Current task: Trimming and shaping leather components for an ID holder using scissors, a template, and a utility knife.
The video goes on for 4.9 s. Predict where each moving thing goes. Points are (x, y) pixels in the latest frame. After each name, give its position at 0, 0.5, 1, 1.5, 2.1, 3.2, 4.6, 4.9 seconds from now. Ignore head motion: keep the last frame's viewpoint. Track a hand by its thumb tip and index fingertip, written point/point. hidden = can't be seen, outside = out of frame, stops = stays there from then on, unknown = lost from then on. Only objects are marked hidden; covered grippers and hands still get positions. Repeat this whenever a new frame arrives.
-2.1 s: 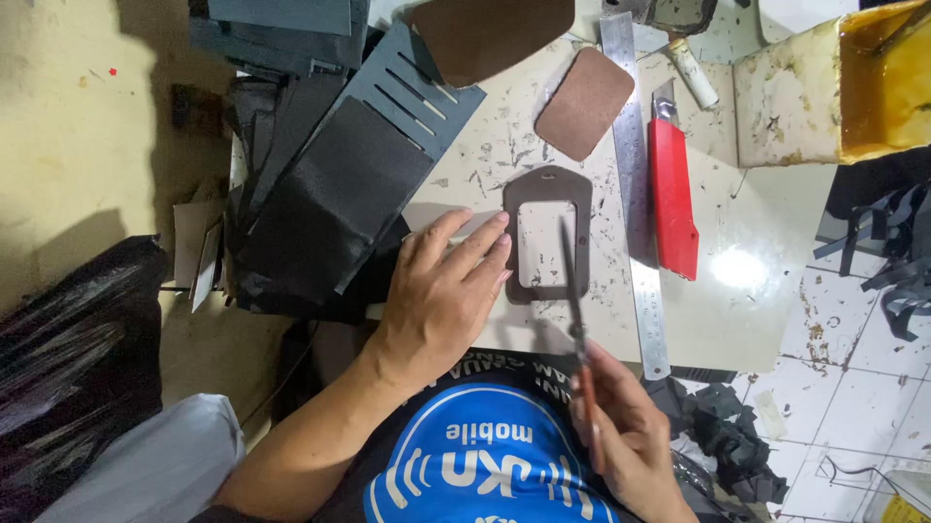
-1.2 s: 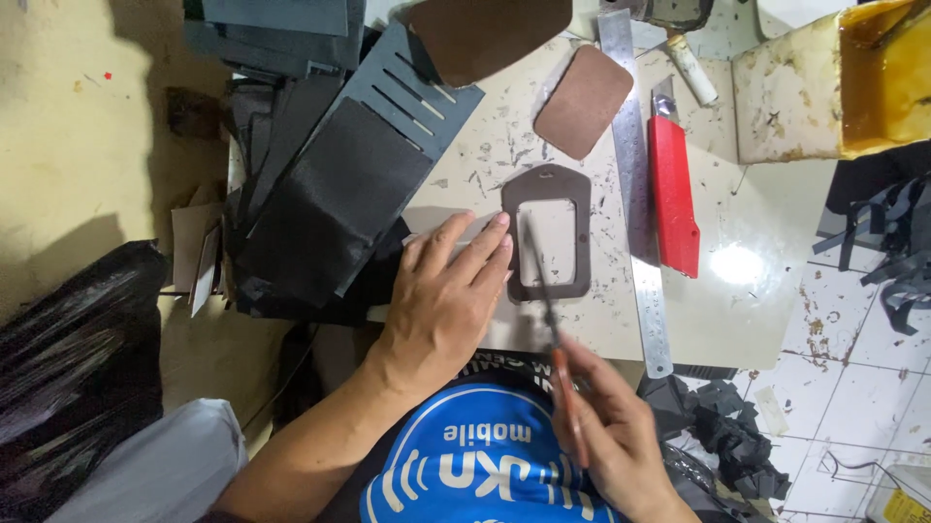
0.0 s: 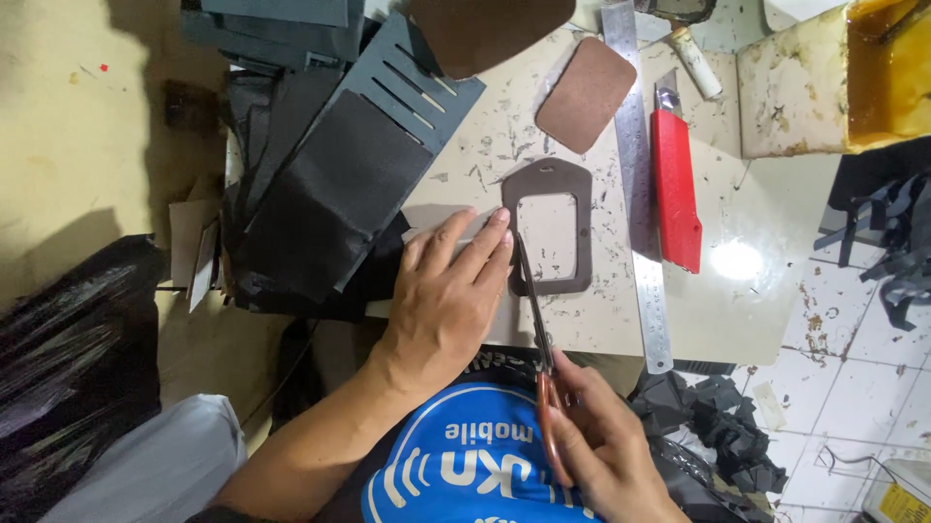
brown-handled scissors: (544, 353) (554, 359) (575, 362) (559, 356) (561, 322) (724, 247) (740, 240) (740, 240)
leather ID holder window frame: (547, 230) (547, 230) (547, 230) (547, 230) (547, 230) (566, 199) (530, 201) (530, 200)
left hand: (502, 267)/(513, 234) (499, 263)/(508, 233) (505, 267)/(511, 233) (508, 275)/(512, 234) (505, 278)/(511, 239) (490, 207)/(479, 206) (526, 252)/(499, 223) (551, 248)/(518, 219)
right hand: (551, 410)/(549, 345) (563, 415)/(559, 352) (579, 420)/(574, 359) (563, 413)/(557, 354) (571, 385)/(567, 320) (708, 287)/(740, 258) (591, 224)/(595, 190) (590, 225)/(593, 191)

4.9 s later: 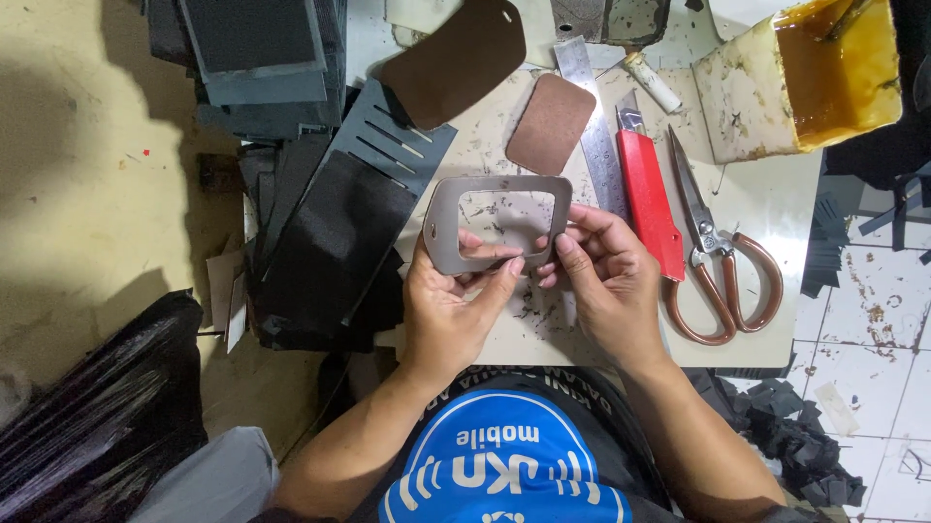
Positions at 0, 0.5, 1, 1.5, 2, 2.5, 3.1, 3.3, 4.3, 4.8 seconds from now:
left hand: (522, 265)/(487, 242) (535, 274)/(493, 227) (519, 266)/(499, 239) (516, 269)/(508, 246) (519, 272)/(513, 255) (516, 274)/(513, 260) (511, 285)/(501, 267) (513, 282)/(502, 263) (508, 283)/(503, 266) (515, 288)/(509, 267)
right hand: (563, 238)/(564, 206) (564, 238)/(565, 206) (531, 275)/(535, 241) (530, 269)/(528, 255) (531, 276)/(529, 261) (531, 283)/(526, 262) (537, 282)/(530, 265) (530, 287)/(525, 261) (537, 283)/(530, 266) (549, 287)/(541, 262)

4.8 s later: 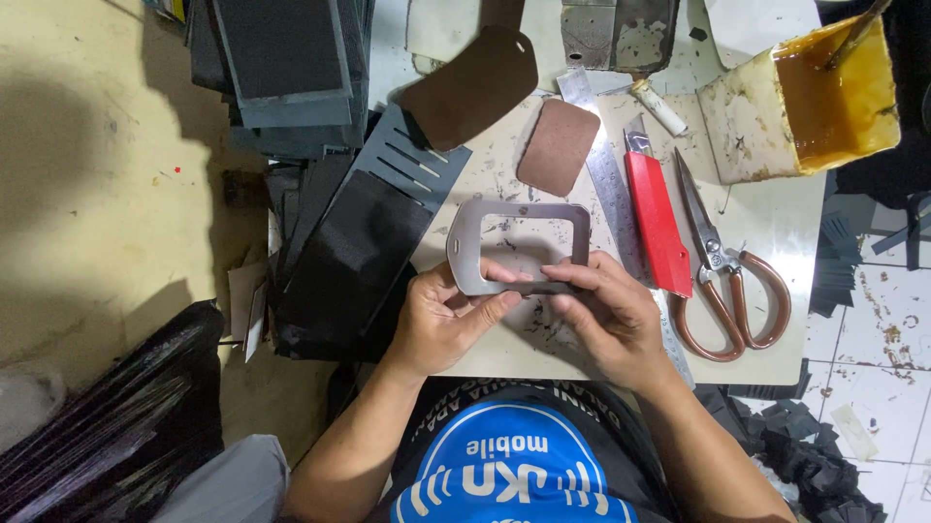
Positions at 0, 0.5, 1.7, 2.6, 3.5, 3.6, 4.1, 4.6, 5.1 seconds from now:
brown-handled scissors: (713, 256) (713, 256) (735, 312) (551, 389) stops
leather ID holder window frame: (519, 247) (518, 265) (569, 227) (578, 269) (579, 272) (579, 273) (579, 273) (585, 287) (584, 285)
left hand: (524, 298)/(518, 278) (474, 256)/(482, 253) (513, 256)/(500, 212) (523, 301)/(523, 253) (525, 301)/(524, 253) (525, 301)/(524, 256) (526, 302)/(526, 257) (529, 316)/(532, 265) (535, 316)/(535, 258)
right hand: (556, 298)/(549, 274) (575, 287)/(578, 267) (703, 373)/(747, 301) (563, 441)/(523, 389) (584, 437)/(521, 396) (583, 435)/(521, 395) (569, 433)/(525, 395) stops

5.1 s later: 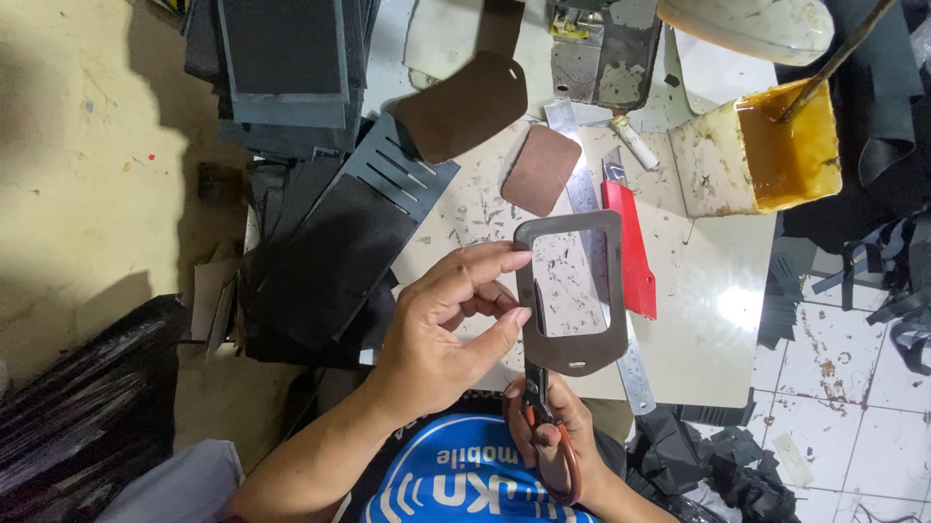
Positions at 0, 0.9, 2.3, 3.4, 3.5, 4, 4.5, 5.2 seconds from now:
brown-handled scissors: (535, 389) (538, 392) (657, 354) (689, 272) (689, 272) (699, 275) stops
leather ID holder window frame: (572, 291) (580, 308) (483, 264) (485, 262) (485, 259) (492, 262) (482, 266) (480, 268)
left hand: (524, 319)/(528, 262) (531, 334)/(536, 270) (432, 296)/(425, 281) (470, 303)/(454, 254) (469, 294)/(451, 233) (435, 280)/(461, 228) (442, 255)/(445, 211) (441, 266)/(438, 232)
right hand: (548, 433)/(507, 395) (558, 428)/(500, 388) (662, 392)/(618, 362) (670, 311)/(694, 282) (671, 308)/(690, 283) (565, 312)/(562, 270) (567, 310)/(545, 279) (537, 331)/(525, 312)

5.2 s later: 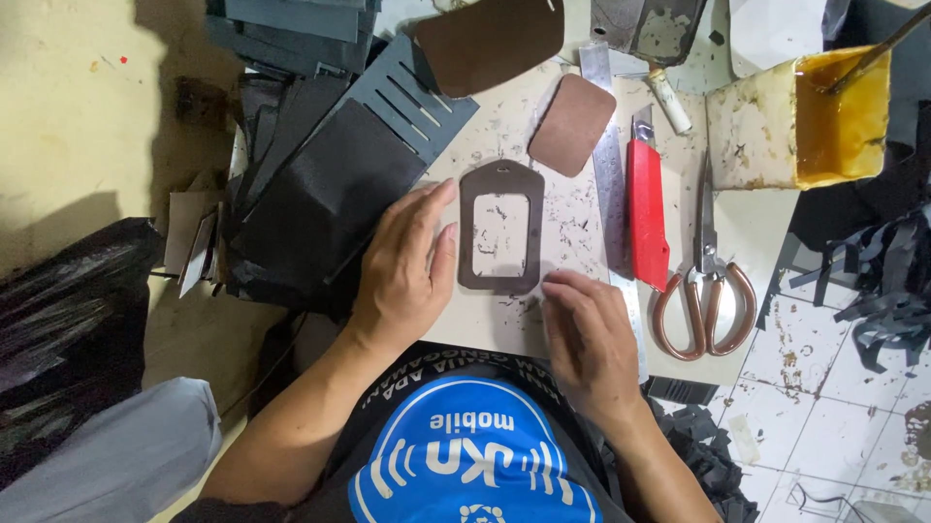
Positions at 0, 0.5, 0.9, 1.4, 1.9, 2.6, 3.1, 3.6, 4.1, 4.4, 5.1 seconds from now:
leather ID holder window frame: (500, 228) (500, 228) (500, 228) (500, 228) (516, 234) (558, 212) (565, 193) (566, 185) (565, 184) stops
left hand: (454, 223)/(457, 184) (433, 226)/(423, 191) (434, 226)/(426, 194) (447, 268)/(442, 226) (482, 280)/(456, 212) (504, 246)/(511, 203) (505, 253)/(507, 192) stops
right hand: (548, 304)/(539, 283) (543, 306)/(540, 287) (541, 303)/(533, 289) (540, 306)/(534, 287) (540, 307)/(537, 287) (575, 264)/(583, 229) (582, 244)/(597, 212) (581, 243)/(597, 209) stops

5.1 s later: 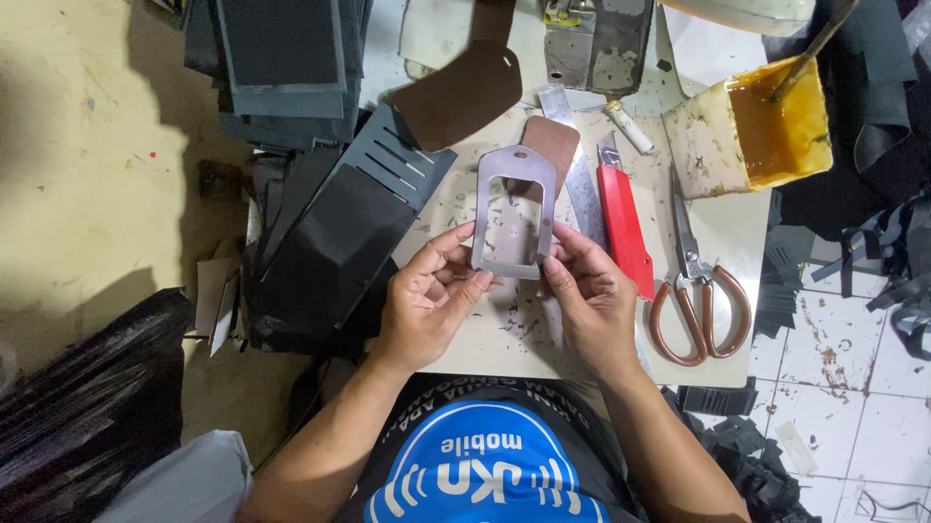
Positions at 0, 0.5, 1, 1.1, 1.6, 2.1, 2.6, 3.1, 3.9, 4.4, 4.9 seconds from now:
leather ID holder window frame: (514, 214) (518, 212) (514, 213) (494, 229) (461, 275) stops
red utility knife: (624, 222) (624, 222) (624, 222) (624, 222) (616, 209) (655, 353) (658, 372) (672, 401) (616, 426) (555, 437) (517, 427)
steel ruler: (589, 222) (589, 222) (589, 222) (589, 222) (589, 222) (589, 222) (590, 232) (606, 258) (591, 264) (500, 286) (459, 287)
small rounded brown leather cutout: (545, 153) (545, 153) (545, 153) (545, 153) (545, 153) (545, 153) (545, 153) (545, 153) (496, 192) (528, 133) (528, 133)
left hand: (484, 277)/(472, 223) (482, 277)/(472, 231) (474, 275)/(474, 246) (454, 268)/(462, 233) (457, 218)/(466, 178) (465, 309)/(436, 224) (474, 306)/(450, 225) (477, 308)/(453, 233) (501, 243)/(474, 166) (433, 210)/(430, 168) (459, 295)/(446, 247)
right hand: (551, 260)/(560, 222) (549, 263)/(564, 223) (542, 270)/(558, 228) (562, 277)/(590, 223) (591, 235)/(627, 192) (617, 365)/(663, 356) (623, 384)/(663, 381) (620, 414)/(656, 379) (576, 425)/(615, 378) (536, 444)/(555, 384) (500, 440)/(516, 376)

